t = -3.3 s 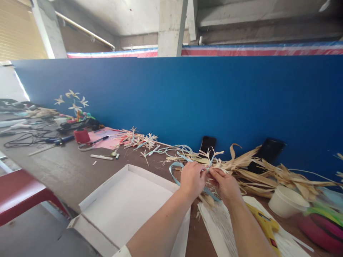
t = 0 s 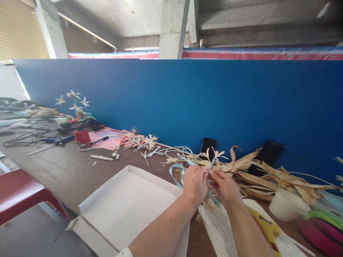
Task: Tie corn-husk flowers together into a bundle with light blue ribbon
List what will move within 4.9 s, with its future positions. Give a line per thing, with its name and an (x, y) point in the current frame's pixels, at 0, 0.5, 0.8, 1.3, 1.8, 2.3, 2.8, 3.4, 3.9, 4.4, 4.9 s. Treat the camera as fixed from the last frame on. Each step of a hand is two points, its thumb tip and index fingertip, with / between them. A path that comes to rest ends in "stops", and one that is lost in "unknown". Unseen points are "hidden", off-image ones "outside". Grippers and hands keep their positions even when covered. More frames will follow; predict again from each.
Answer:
left hand: (207, 172)/(207, 175) (201, 167)/(203, 166) (207, 170)/(207, 170) (205, 171)/(205, 174) (206, 172)/(204, 174) (205, 171)/(206, 172) (208, 174)/(210, 174) (208, 174)/(208, 176) (205, 171)/(205, 174) (208, 176)/(206, 178) (210, 175)/(210, 176)

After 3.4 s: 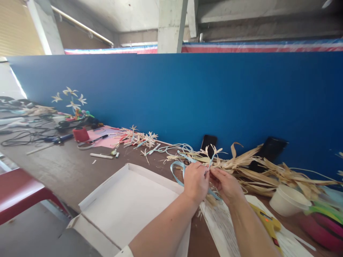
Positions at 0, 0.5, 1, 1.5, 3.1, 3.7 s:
right hand: (211, 168)/(210, 167) (209, 169)/(208, 170) (208, 169)/(208, 170) (211, 168)/(210, 168) (249, 167)/(248, 168) unknown

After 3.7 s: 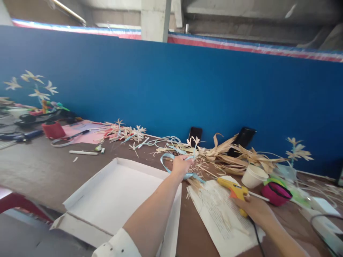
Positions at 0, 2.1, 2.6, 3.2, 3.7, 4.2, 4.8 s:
corn-husk flower sprig: (193, 147) (196, 147) (181, 145) (191, 146) (181, 144) (183, 142) (184, 141)
yellow hot glue gun: hidden hidden hidden (239, 178) (213, 152) (207, 155) (203, 157)
left hand: (193, 160)/(193, 162) (198, 158)/(199, 158) (184, 151)/(184, 151) (193, 157)/(194, 159) (187, 152)/(187, 154) (186, 150)/(187, 151) (187, 150)/(188, 151)

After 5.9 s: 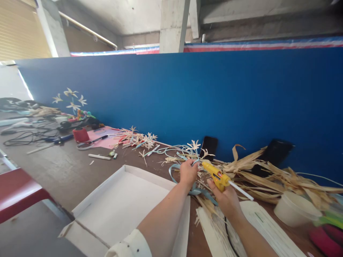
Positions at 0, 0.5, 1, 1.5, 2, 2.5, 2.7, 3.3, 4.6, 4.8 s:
yellow hot glue gun: (216, 175) (217, 175) (215, 175) (217, 176) (216, 175) (216, 175) (218, 176) (249, 176) (271, 233) (271, 233)
right hand: (210, 181)/(209, 181) (210, 181)/(210, 182) (209, 181)/(209, 180) (210, 180)/(211, 183) (209, 182)/(210, 178) (209, 181)/(210, 179) (210, 180)/(211, 183) (238, 177)/(239, 175) (242, 180)/(243, 180) (206, 167)/(207, 165)

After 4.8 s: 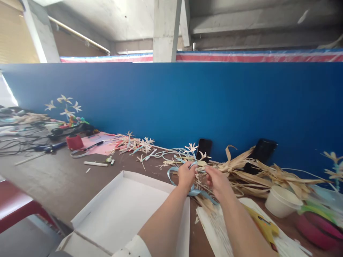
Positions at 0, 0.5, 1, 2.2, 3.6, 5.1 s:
corn-husk flower sprig: (195, 154) (198, 155) (201, 152) (204, 154) (205, 152) (208, 154)
left hand: (196, 165)/(197, 167) (199, 166)/(200, 168) (202, 164)/(203, 166) (204, 166)/(205, 168) (204, 165)/(206, 165) (205, 165)/(206, 166)
right hand: (203, 167)/(203, 166) (205, 168)/(203, 166) (202, 166)/(202, 162) (208, 163)/(209, 163) (206, 166)/(206, 162) (209, 166)/(209, 165)

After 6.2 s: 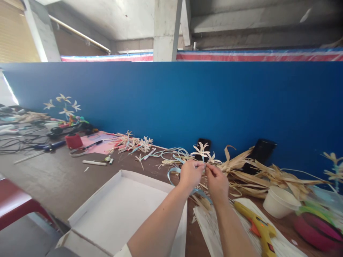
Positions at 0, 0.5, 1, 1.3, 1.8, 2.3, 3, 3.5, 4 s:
corn-husk flower sprig: (204, 154) (206, 152) (208, 152) (204, 153) (203, 152) (203, 151) (198, 150) (199, 150) (205, 151)
left hand: (203, 165)/(205, 166) (208, 170)/(208, 171) unknown
right hand: (207, 167)/(205, 164) (209, 165)/(206, 163) (207, 165)/(208, 162) (204, 165)/(203, 161) (204, 165)/(203, 161) (208, 164)/(217, 156) (201, 170)/(201, 160) (201, 168)/(203, 160) (207, 165)/(207, 164)

